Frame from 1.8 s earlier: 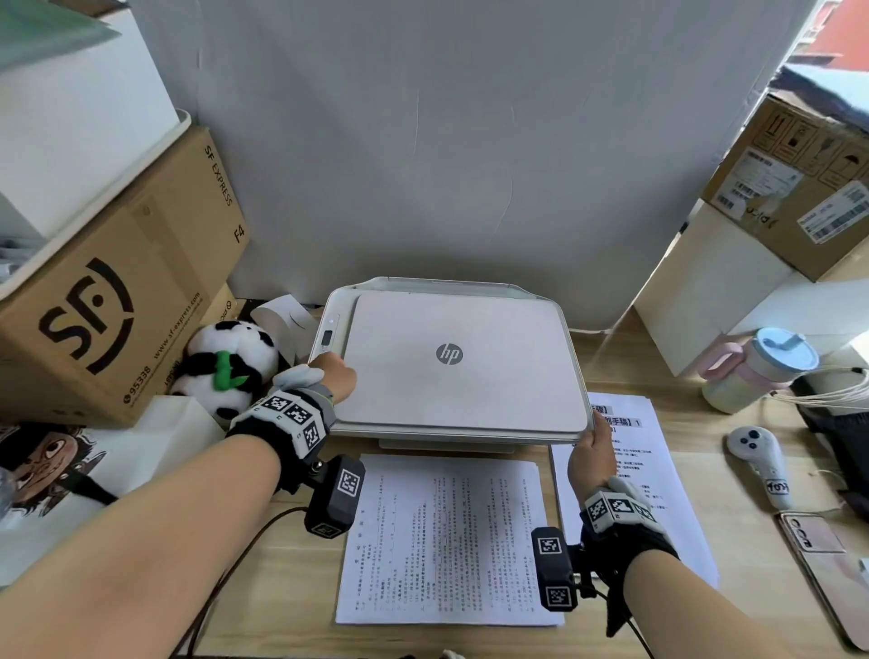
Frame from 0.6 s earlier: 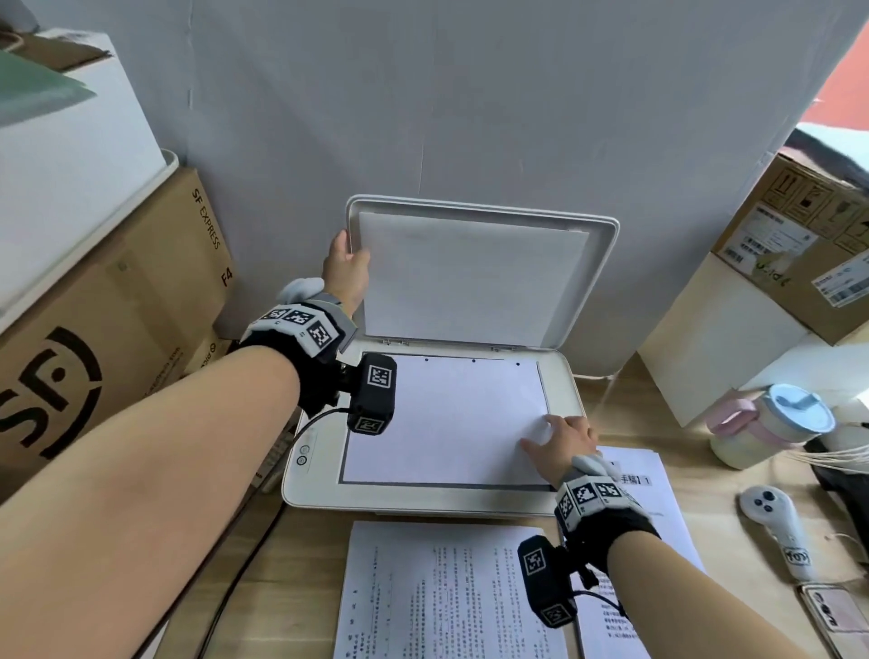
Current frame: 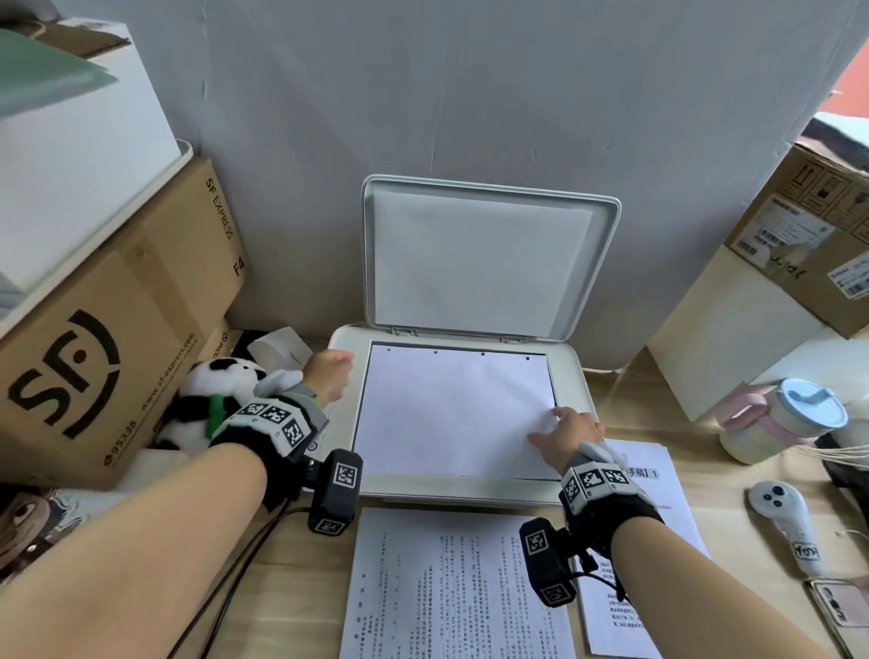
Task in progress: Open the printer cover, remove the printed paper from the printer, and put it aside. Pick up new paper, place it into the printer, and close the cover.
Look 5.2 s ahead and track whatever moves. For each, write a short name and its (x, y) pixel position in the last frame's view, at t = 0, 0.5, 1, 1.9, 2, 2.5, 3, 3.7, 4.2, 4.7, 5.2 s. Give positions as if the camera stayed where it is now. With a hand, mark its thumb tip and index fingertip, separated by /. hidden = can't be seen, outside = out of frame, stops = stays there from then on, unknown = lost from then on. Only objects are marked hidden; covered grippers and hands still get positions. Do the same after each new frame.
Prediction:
paper sheet with a printed map: (458, 412) (472, 400) (482, 420) (489, 456) (506, 451) (674, 456) (656, 540) (654, 479) stops
paper sheet with dense small text: (454, 591) (454, 591) (454, 591) (454, 591) (454, 591) (454, 591) (454, 591) (454, 591) (451, 599) (468, 602) (505, 485)
left hand: (344, 363)/(356, 356) (368, 397)/(361, 388) (364, 371)/(390, 382) (390, 405)/(394, 400) (398, 402)/(410, 406) (442, 518)/(452, 542) (386, 539)/(403, 545) (362, 541)/(360, 544) (357, 557)/(352, 558) (367, 557)/(358, 534) (411, 441)/(390, 458)
right hand: (536, 433)/(553, 411) (574, 412)/(564, 406) (603, 420)/(596, 414) (593, 510)/(597, 525) (611, 512)/(611, 526) (674, 560)/(676, 561) (663, 609)/(656, 635) (577, 593)/(564, 601) (554, 585)/(551, 582) (572, 587)/(562, 579) (617, 467)/(616, 468)

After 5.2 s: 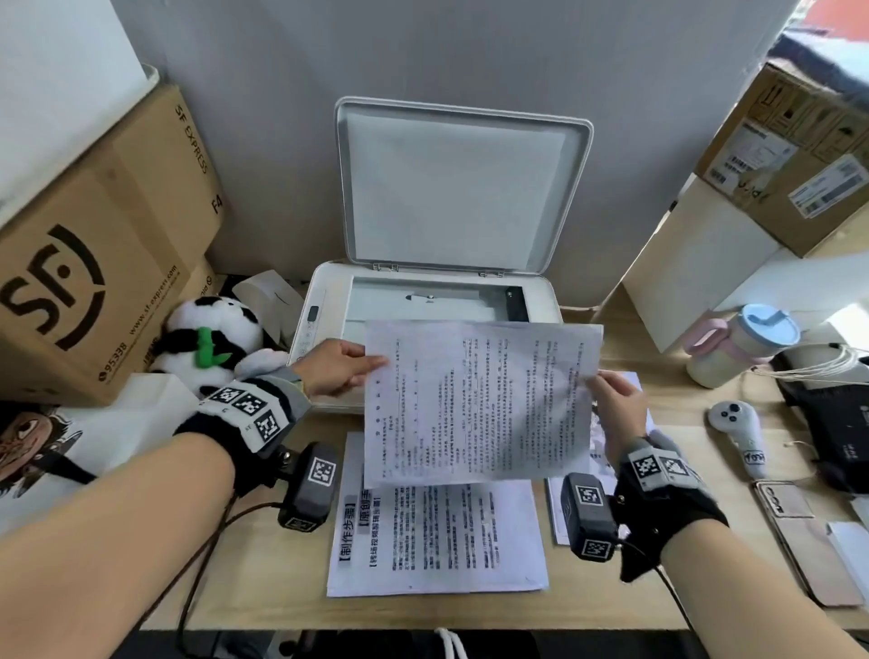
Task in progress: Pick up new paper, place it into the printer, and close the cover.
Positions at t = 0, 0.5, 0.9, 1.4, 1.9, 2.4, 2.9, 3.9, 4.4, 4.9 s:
white HP printer cover: (458, 187) (458, 187) (458, 187) (458, 187) (458, 187) (458, 187) (455, 195) (444, 338) stops
paper sheet with dense small text: (481, 402) (446, 296) (437, 339) (438, 336) (440, 337) (440, 337) (440, 337) hidden hidden hidden
left hand: (390, 357)/(370, 372) (336, 262)/(356, 281) (347, 357)/(359, 349) (379, 359)/(375, 329) (380, 361)/(373, 331) (366, 263)/(349, 240) (330, 203)/(336, 191) (304, 334)/(305, 348) (305, 334)/(299, 338) (286, 359)/(295, 353)
right hand: (582, 379)/(581, 379) (557, 321)/(543, 316) (517, 370)/(521, 347) (492, 370)/(507, 337) (495, 367)/(509, 333) (538, 342)/(543, 324) (558, 337)/(552, 329) (584, 369)/(573, 393) (572, 370)/(566, 373) (579, 394)/(570, 383)

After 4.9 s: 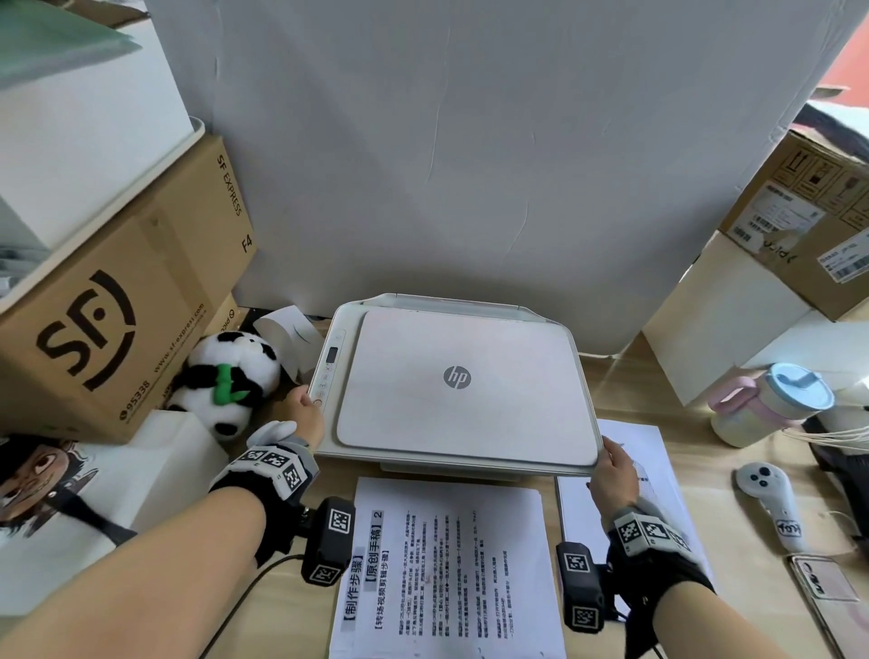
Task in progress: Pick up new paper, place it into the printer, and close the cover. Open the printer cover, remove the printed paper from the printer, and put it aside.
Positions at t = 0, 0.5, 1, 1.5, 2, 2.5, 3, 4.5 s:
white HP printer cover: (462, 385) (462, 385) (462, 385) (462, 385) (462, 385) (462, 385) (462, 385) (472, 347)
left hand: (303, 399)/(312, 392) (306, 437)/(295, 405) (302, 438)/(295, 409) (302, 436)/(295, 409) (301, 436)/(295, 409) (301, 436)/(294, 410) (302, 435)/(295, 411) (330, 310)/(347, 334)
right hand: (600, 450)/(590, 436) (604, 457)/(597, 446) (604, 461)/(598, 447) (605, 462)/(598, 448) (606, 458)/(598, 447) (604, 457)/(597, 445) (604, 458)/(593, 448) (612, 456)/(608, 438)

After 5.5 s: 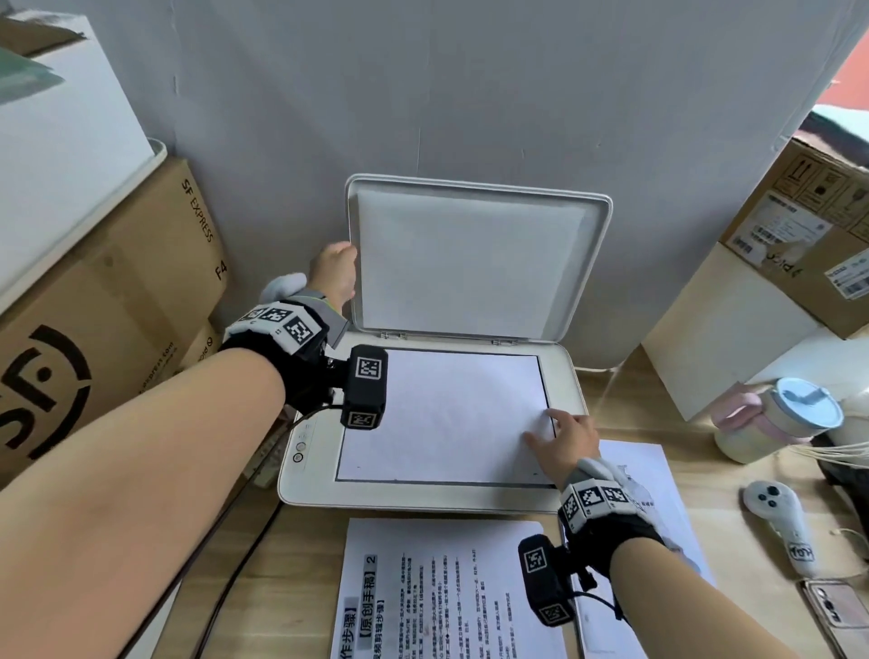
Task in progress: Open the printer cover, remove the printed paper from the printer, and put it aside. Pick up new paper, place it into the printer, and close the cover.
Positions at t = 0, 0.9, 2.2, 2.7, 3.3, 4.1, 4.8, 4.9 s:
paper sheet with dense small text: (448, 416) (466, 428) (471, 466) (481, 469) (698, 487) (658, 606) stops
left hand: (348, 247)/(353, 239) (330, 400)/(344, 400) (365, 450)/(365, 417) (371, 449)/(374, 442) (404, 526)/(407, 560) (354, 541)/(361, 547) (343, 563)/(341, 561) (344, 564)/(340, 563)
right hand: (525, 432)/(544, 412) (572, 441)/(566, 437) (584, 473)/(589, 451) (579, 491)/(574, 498) (658, 552)/(653, 543) (639, 655)/outside (553, 594)/(543, 593) (552, 590)/(541, 590)

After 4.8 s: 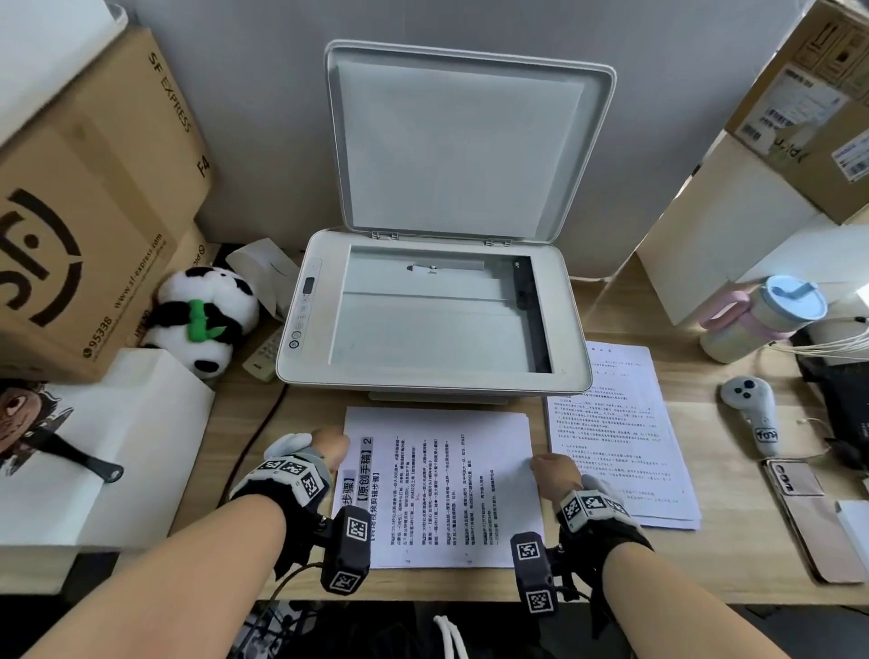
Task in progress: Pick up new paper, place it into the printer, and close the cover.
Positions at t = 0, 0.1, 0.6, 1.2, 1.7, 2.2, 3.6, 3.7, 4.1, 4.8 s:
paper sheet with bold headings: (437, 485) (437, 485) (444, 484) (451, 484) (473, 484) (501, 395) (441, 313) stops
left hand: (344, 445)/(342, 446) (345, 446)/(342, 447) (350, 448)/(340, 455) (354, 441)/(339, 445) (376, 453)/(364, 432) (389, 357)/(384, 360) (357, 320)/(353, 303) (366, 326)/(364, 305) (371, 321)/(368, 298) (369, 302)/(361, 281)
right hand: (535, 468)/(526, 469) (534, 465)/(524, 467) (525, 458)/(531, 461) (562, 455)/(558, 460) (567, 458)/(558, 460) (616, 364)/(608, 372) (531, 327)/(529, 319) (518, 333)/(519, 318) (497, 336)/(508, 314) (511, 321)/(521, 300)

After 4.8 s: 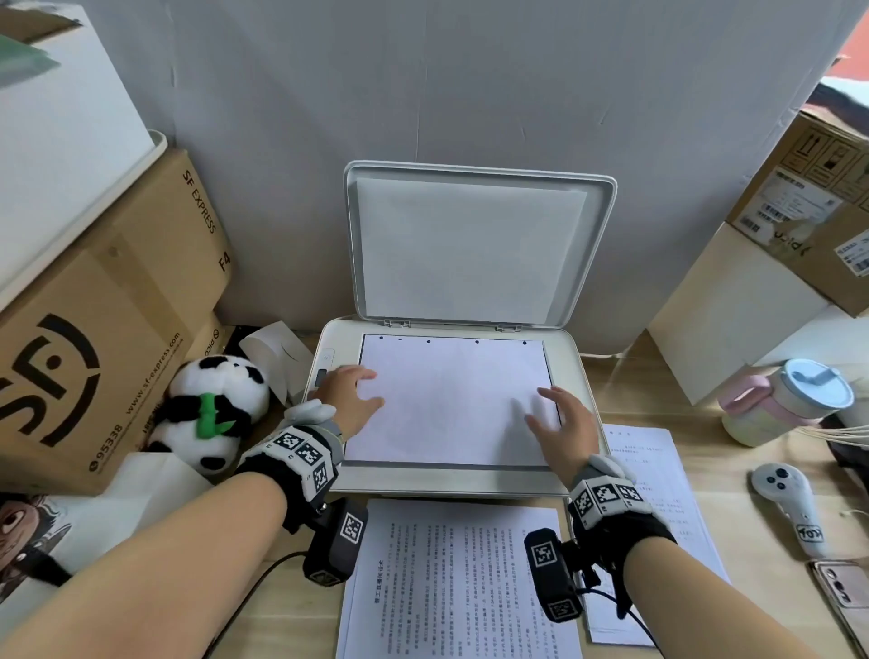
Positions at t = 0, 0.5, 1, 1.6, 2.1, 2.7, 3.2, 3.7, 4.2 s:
white HP printer cover: (474, 246) (473, 247) (471, 351) (461, 401) stops
left hand: (382, 396)/(374, 373) (361, 253)/(344, 225) (305, 309)/(337, 332) (306, 400)/(308, 409) (312, 401)/(305, 403) (287, 441)/(296, 421) (291, 470)/(288, 435) (294, 476)/(283, 441) (292, 479)/(282, 441)
right hand: (527, 415)/(536, 392) (586, 413)/(584, 391) (637, 401)/(602, 405) (619, 443)/(600, 442) (618, 448)/(611, 442) (613, 465)/(605, 450) (613, 476)/(606, 453) stops

